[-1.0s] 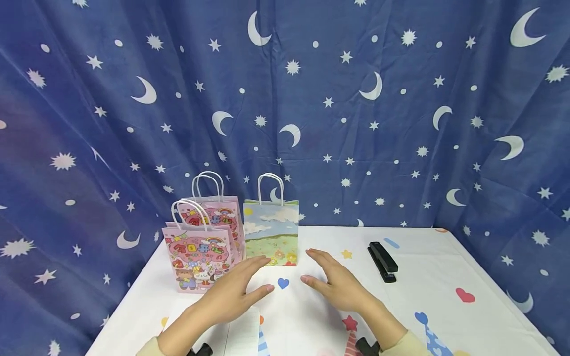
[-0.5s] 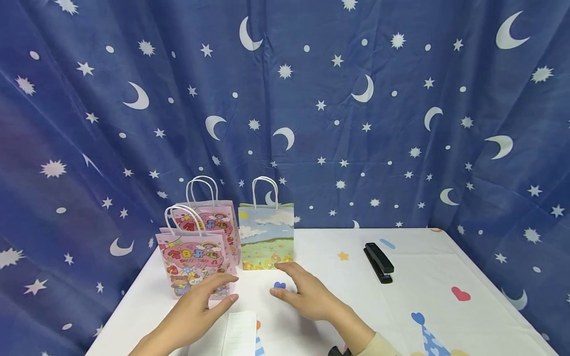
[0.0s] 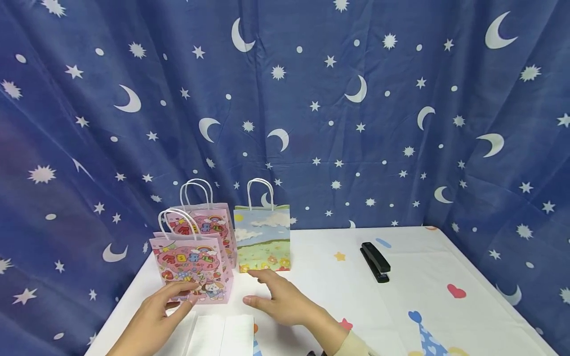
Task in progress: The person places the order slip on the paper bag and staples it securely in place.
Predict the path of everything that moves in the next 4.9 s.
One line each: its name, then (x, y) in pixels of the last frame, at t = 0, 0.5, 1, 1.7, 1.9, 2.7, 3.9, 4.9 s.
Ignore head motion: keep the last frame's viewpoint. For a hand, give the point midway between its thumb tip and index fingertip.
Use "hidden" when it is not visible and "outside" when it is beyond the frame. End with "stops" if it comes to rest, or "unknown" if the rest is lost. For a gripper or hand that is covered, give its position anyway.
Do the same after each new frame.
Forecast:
pink cartoon paper gift bag: (190, 270) (190, 270) (190, 270) (197, 264) (202, 261) (247, 254) (288, 267) (292, 270)
left hand: (199, 290) (159, 280) (168, 275) (170, 270) (174, 268) (218, 263) (257, 273) (262, 276)
right hand: (246, 283) (228, 283) (220, 284) (229, 276) (235, 273) (278, 265) (314, 272) (318, 275)

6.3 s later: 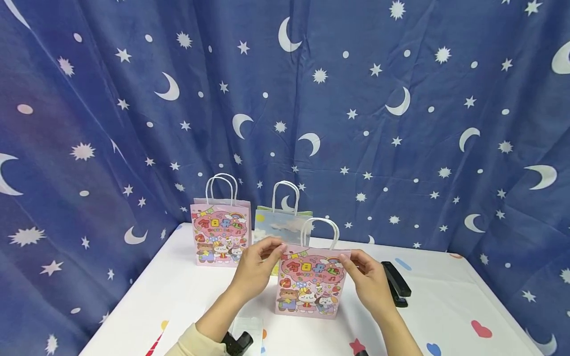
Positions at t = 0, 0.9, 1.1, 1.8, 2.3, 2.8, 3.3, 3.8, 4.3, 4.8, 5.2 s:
white lined order slip: (249, 329) (249, 329) (249, 329) (249, 329) (249, 329) (249, 329) (256, 334) (263, 324) (290, 290) (298, 279) (305, 277)
left hand: (286, 247) (286, 249) (285, 251) (285, 253) (264, 277) (243, 329) (243, 330) (252, 309) (276, 275) (284, 257) (293, 252)

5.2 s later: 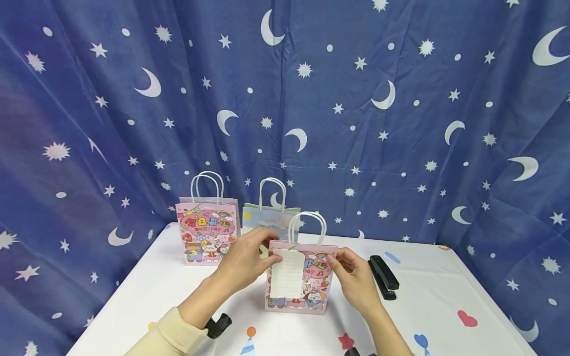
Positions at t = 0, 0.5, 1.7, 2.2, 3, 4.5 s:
white lined order slip: (288, 274) (298, 270) stops
black stapler: (384, 276) (384, 276) (384, 276) (384, 276) (384, 276) (372, 269)
left hand: (279, 249) (291, 250) stops
right hand: (326, 259) (325, 258) (322, 261) (323, 260) (379, 253) (374, 269)

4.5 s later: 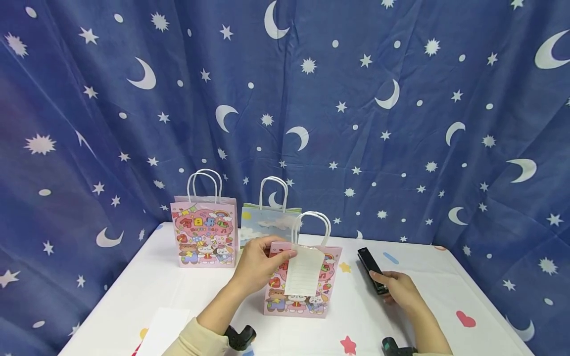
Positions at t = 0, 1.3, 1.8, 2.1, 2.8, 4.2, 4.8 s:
white lined order slip: (305, 272) (304, 273) (301, 275) (301, 277) (302, 277) (301, 280) (301, 284)
black stapler: (373, 271) (378, 246) (342, 252) (329, 250) (319, 243) stops
left hand: (294, 251) (295, 252) (295, 253) (296, 254) (295, 253) (304, 257) (305, 256)
right hand: (374, 271) (363, 255) (324, 250) (313, 250) (311, 242) (313, 238) (306, 250)

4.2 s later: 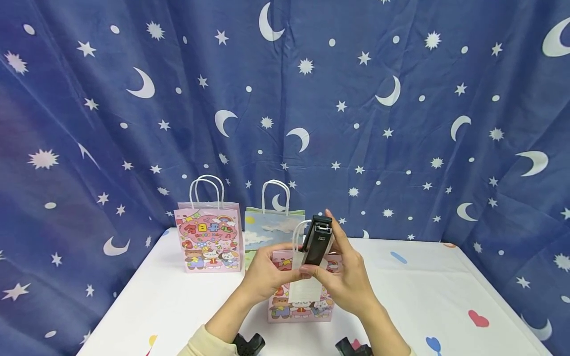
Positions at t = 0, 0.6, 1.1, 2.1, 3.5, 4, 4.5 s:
pink cartoon paper gift bag: (303, 287) (302, 290) (302, 291) (305, 286) (304, 283) (304, 275) (304, 276)
white lined order slip: (305, 284) (305, 287) (305, 288) (306, 278) (305, 273) (306, 267) (306, 268)
black stapler: (317, 243) (319, 242) (320, 241) (326, 239) (383, 213) (388, 232) (386, 252)
left hand: (307, 260) (308, 260) (310, 259) (303, 257) (290, 267) (291, 262) (291, 262)
right hand: (315, 241) (308, 253) (309, 251) (318, 243) (382, 216) (391, 230) (391, 249)

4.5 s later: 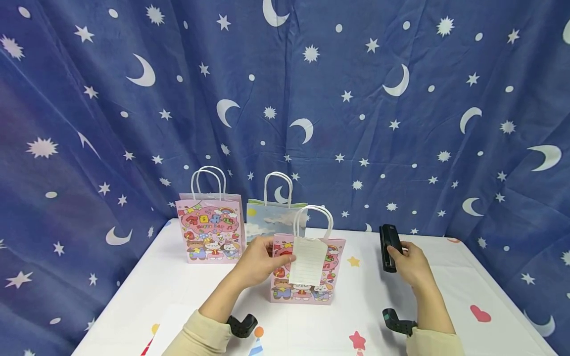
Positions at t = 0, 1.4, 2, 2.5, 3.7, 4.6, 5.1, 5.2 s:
pink cartoon paper gift bag: (306, 270) (307, 273) (308, 272) (307, 273) (312, 266) (340, 247) (350, 238) (351, 235)
white lined order slip: (308, 262) (309, 264) (310, 264) (308, 264) (315, 253) (342, 235) (353, 226) (354, 224)
black stapler: (390, 247) (390, 269) (403, 273) stops
left hand: (293, 255) (294, 257) (294, 258) (293, 261) (293, 261) (308, 241) (318, 237) (319, 235)
right hand: (394, 244) (392, 256) (367, 242) (336, 262) (335, 263) (363, 245) (374, 234) (375, 230)

